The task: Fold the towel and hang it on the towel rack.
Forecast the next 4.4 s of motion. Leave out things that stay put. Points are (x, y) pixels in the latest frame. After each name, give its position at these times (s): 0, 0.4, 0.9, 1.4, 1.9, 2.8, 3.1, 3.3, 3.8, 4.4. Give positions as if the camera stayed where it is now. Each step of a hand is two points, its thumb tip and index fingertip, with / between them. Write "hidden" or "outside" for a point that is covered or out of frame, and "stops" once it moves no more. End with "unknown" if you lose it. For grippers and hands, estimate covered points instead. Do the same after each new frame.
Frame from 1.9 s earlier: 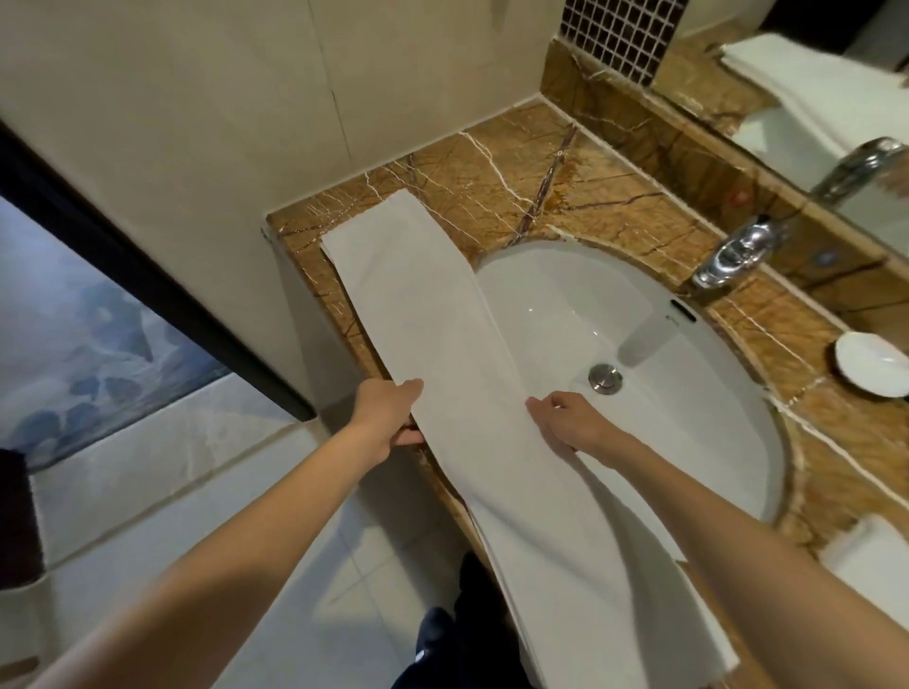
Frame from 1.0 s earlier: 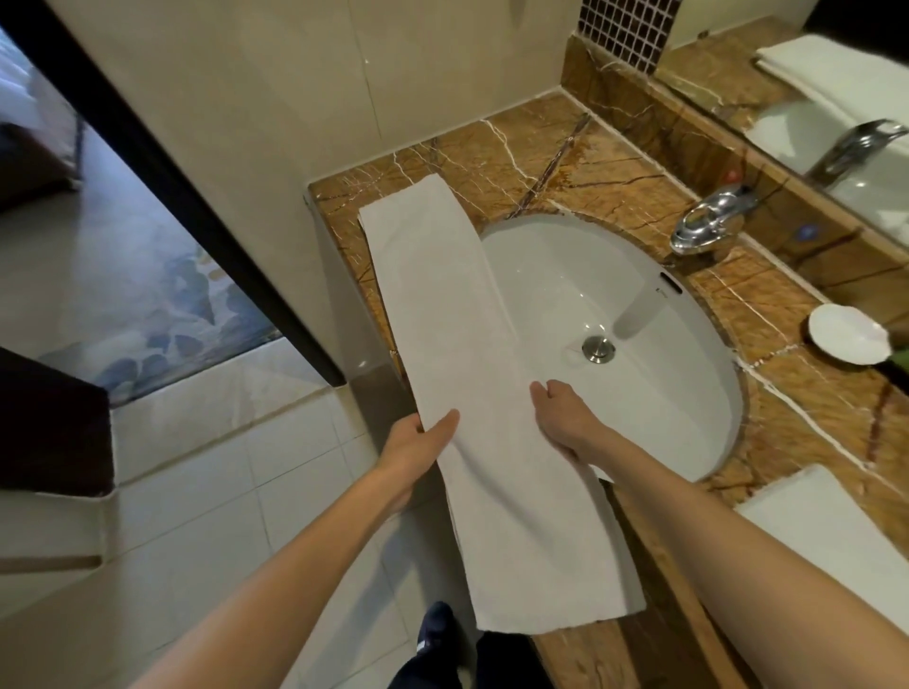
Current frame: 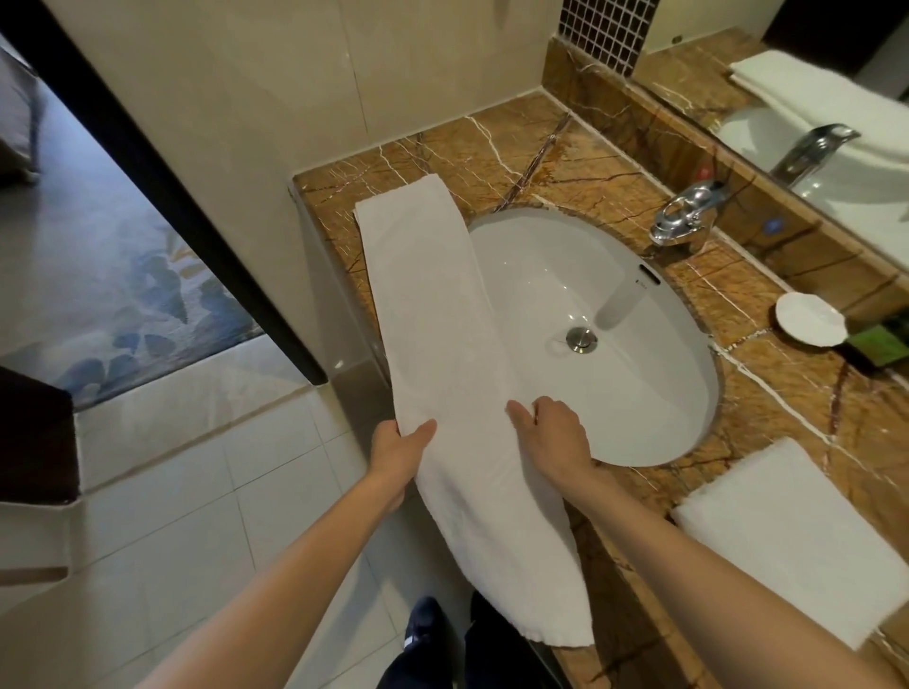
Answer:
white hand towel: (457, 398) (460, 395) (461, 369) stops
white embossed hand towel: (795, 537) (795, 537) (795, 537) (795, 537) (795, 537) (773, 544) (764, 567) (770, 593) (700, 623) (693, 628)
left hand: (432, 421)/(425, 423) (433, 430)/(430, 449) (481, 421)/(468, 370) (492, 414)/(482, 365) (667, 435)/(665, 401) (736, 488)/(741, 486) (745, 490)/(745, 493) (758, 509)/(755, 546) (698, 601)/(686, 567) (773, 585)/(744, 565)
right hand: (514, 401)/(535, 431) (532, 413)/(545, 424) (489, 420)/(495, 383) (498, 418)/(503, 386) (713, 440)/(712, 413) (890, 536)/(904, 524) (863, 599)/(883, 592) (820, 659)/(839, 643) outside outside/(735, 687)

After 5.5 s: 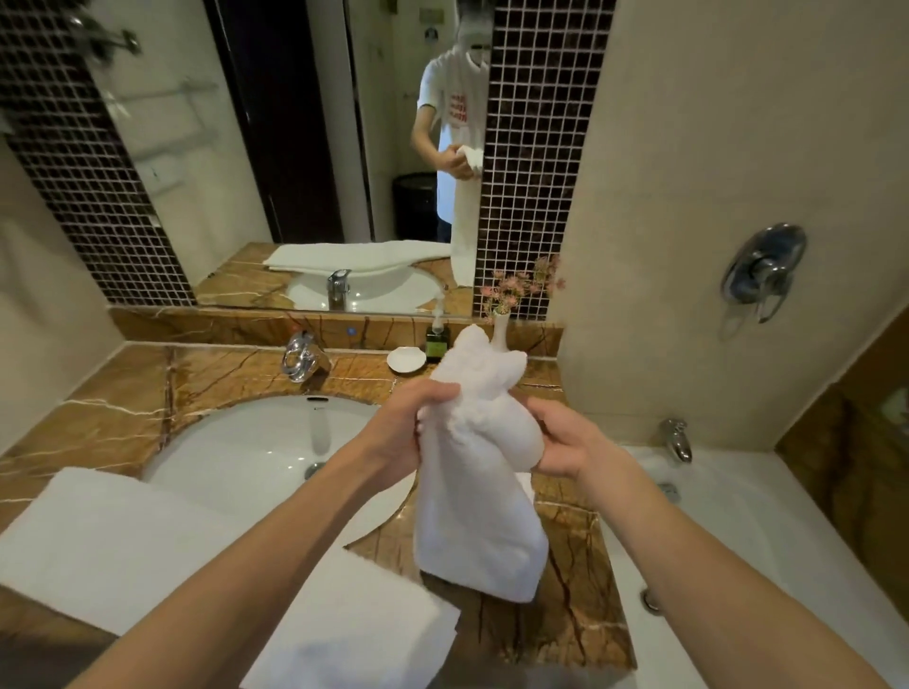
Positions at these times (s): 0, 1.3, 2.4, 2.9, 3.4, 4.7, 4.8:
white embossed hand towel: (479, 476) (731, 243) (665, 185) (620, 351) (270, 419) (338, 192) (348, 165)
left hand: (464, 402)/(479, 401) outside outside unknown
right hand: (500, 396)/(475, 400) outside outside outside outside outside outside

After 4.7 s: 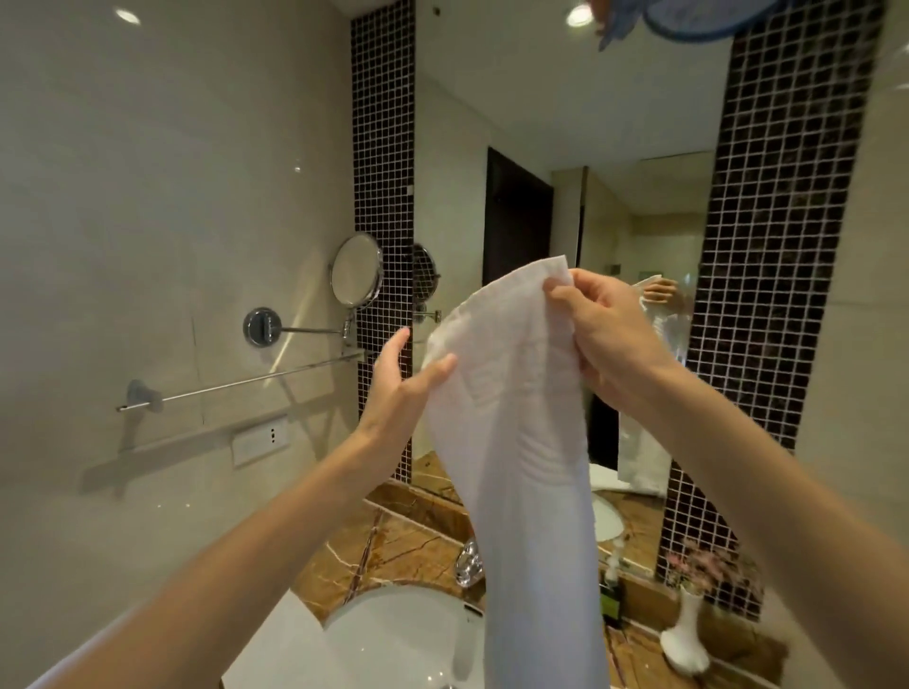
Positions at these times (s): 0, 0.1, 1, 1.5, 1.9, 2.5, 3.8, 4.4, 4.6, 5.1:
white embossed hand towel: (533, 519) (541, 510) (648, 546) (653, 524) (606, 521) (598, 518) (541, 509) (533, 529) (539, 536) (654, 601)
left hand: (470, 348)/(412, 323) (462, 382)/(424, 356) (530, 337)/(532, 328) (531, 260)/(492, 256) (482, 334)/(477, 333) (489, 350)/(492, 353) (477, 375)/(487, 415) (455, 318)/(454, 326) (480, 313)/(481, 295) (541, 316)/(521, 344)
right hand: (543, 277)/(523, 293) (557, 265)/(537, 282) (688, 268)/(651, 287) (688, 208)/(646, 231) (625, 245)/(591, 265) (628, 244)/(591, 269) (572, 249)/(547, 276) (586, 295)/(567, 317) (605, 293)/(588, 308) (662, 255)/(631, 275)

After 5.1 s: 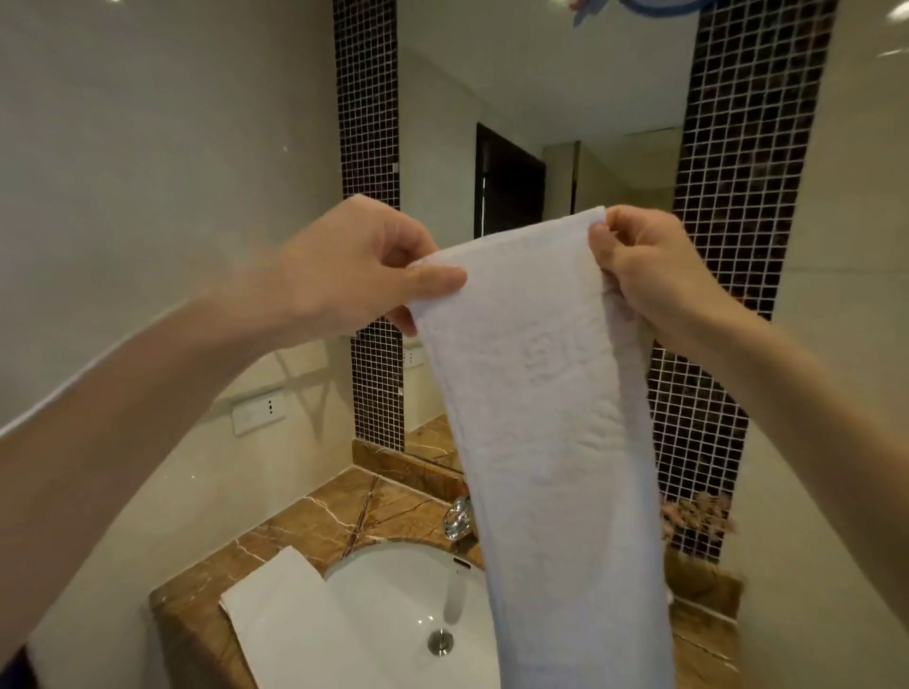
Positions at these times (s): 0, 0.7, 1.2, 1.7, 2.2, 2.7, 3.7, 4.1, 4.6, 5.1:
white embossed hand towel: (568, 497) (452, 601) (357, 530) (299, 575) (301, 578) (293, 615) (299, 658) (322, 678) outside (309, 688)
left hand: (472, 266)/(456, 289) (392, 409)/(367, 441) (291, 353)/(290, 379) (249, 427)/(241, 446) (234, 463)/(230, 480) (223, 529)/(224, 541) (242, 581)/(236, 580) (286, 636)/(284, 627) (357, 612)/(348, 645) (299, 623)/(311, 629)
right hand: (590, 218)/(568, 237) (470, 374)/(457, 397) (378, 344)/(364, 365) (328, 406)/(333, 425) (306, 443)/(305, 454) (286, 516)/(285, 517) (304, 570)/(308, 563) (342, 625)/(350, 613) (355, 661)/(344, 650) (357, 662)/(352, 660)

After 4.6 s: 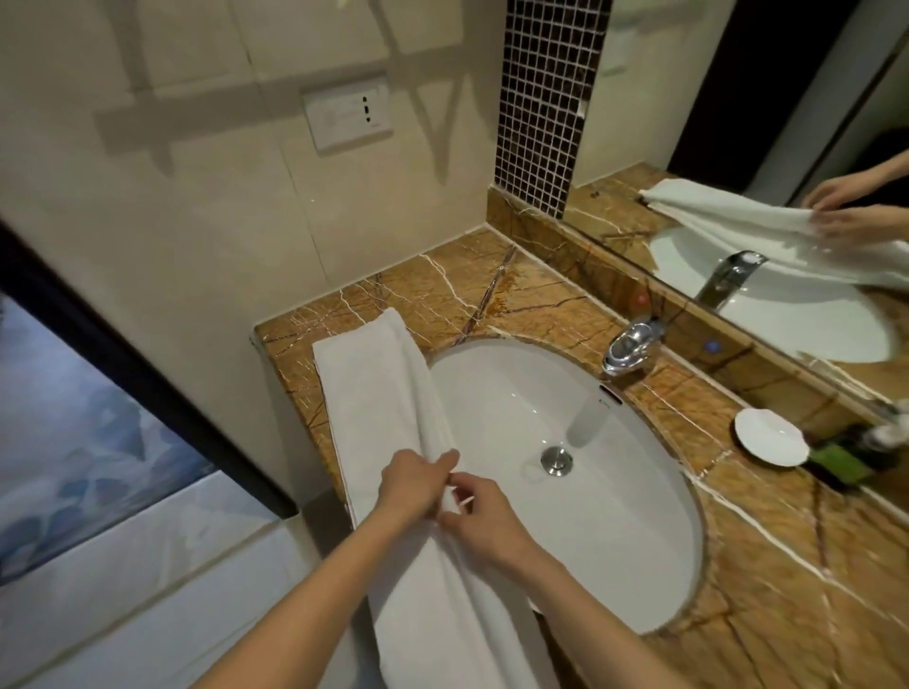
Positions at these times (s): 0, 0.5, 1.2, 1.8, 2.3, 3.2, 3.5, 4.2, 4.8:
white embossed hand towel: (419, 533) (388, 514) (247, 431) (132, 292) outside outside outside outside outside
left hand: (456, 450)/(440, 484) (376, 447)/(392, 455) (168, 375)/(219, 374) outside outside unknown
right hand: (444, 518)/(431, 498) (448, 509)/(441, 505) (312, 404)/(304, 404) (161, 12)/(134, 88) outside unknown

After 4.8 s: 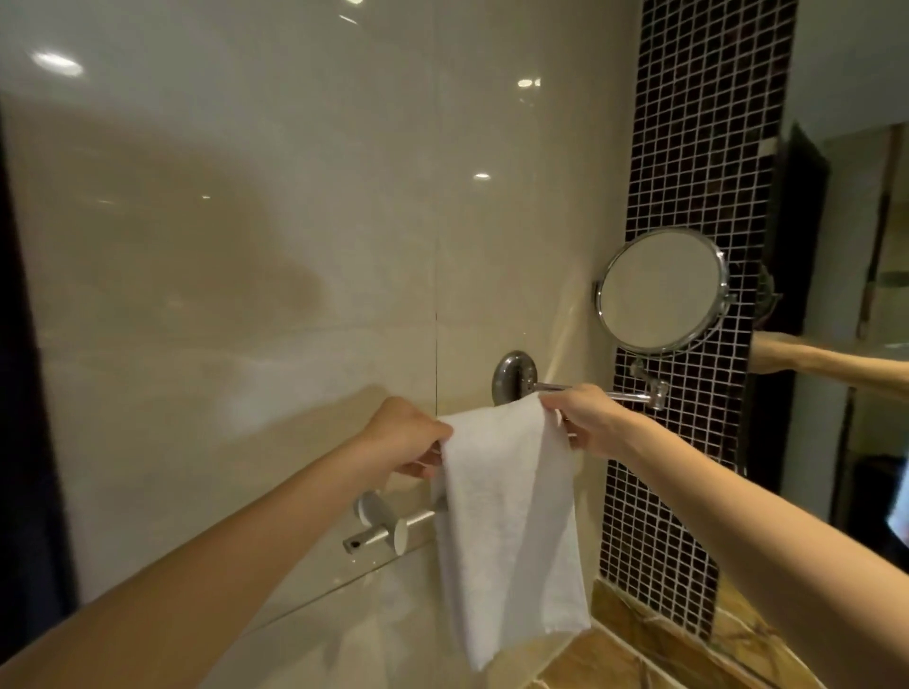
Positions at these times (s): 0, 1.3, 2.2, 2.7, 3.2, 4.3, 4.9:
white embossed hand towel: (511, 526) (491, 589) (506, 603) (487, 577) (483, 566) (478, 568) (491, 561)
left hand: (448, 431)/(445, 440) (461, 506)/(447, 495) (513, 577)/(503, 559) outside/(446, 672) outside outside outside
right hand: (539, 401)/(537, 410) (502, 478)/(495, 477) (480, 472)/(474, 481) (481, 468)/(481, 478) (481, 472)/(491, 491) (479, 463)/(487, 488) (494, 460)/(490, 471)

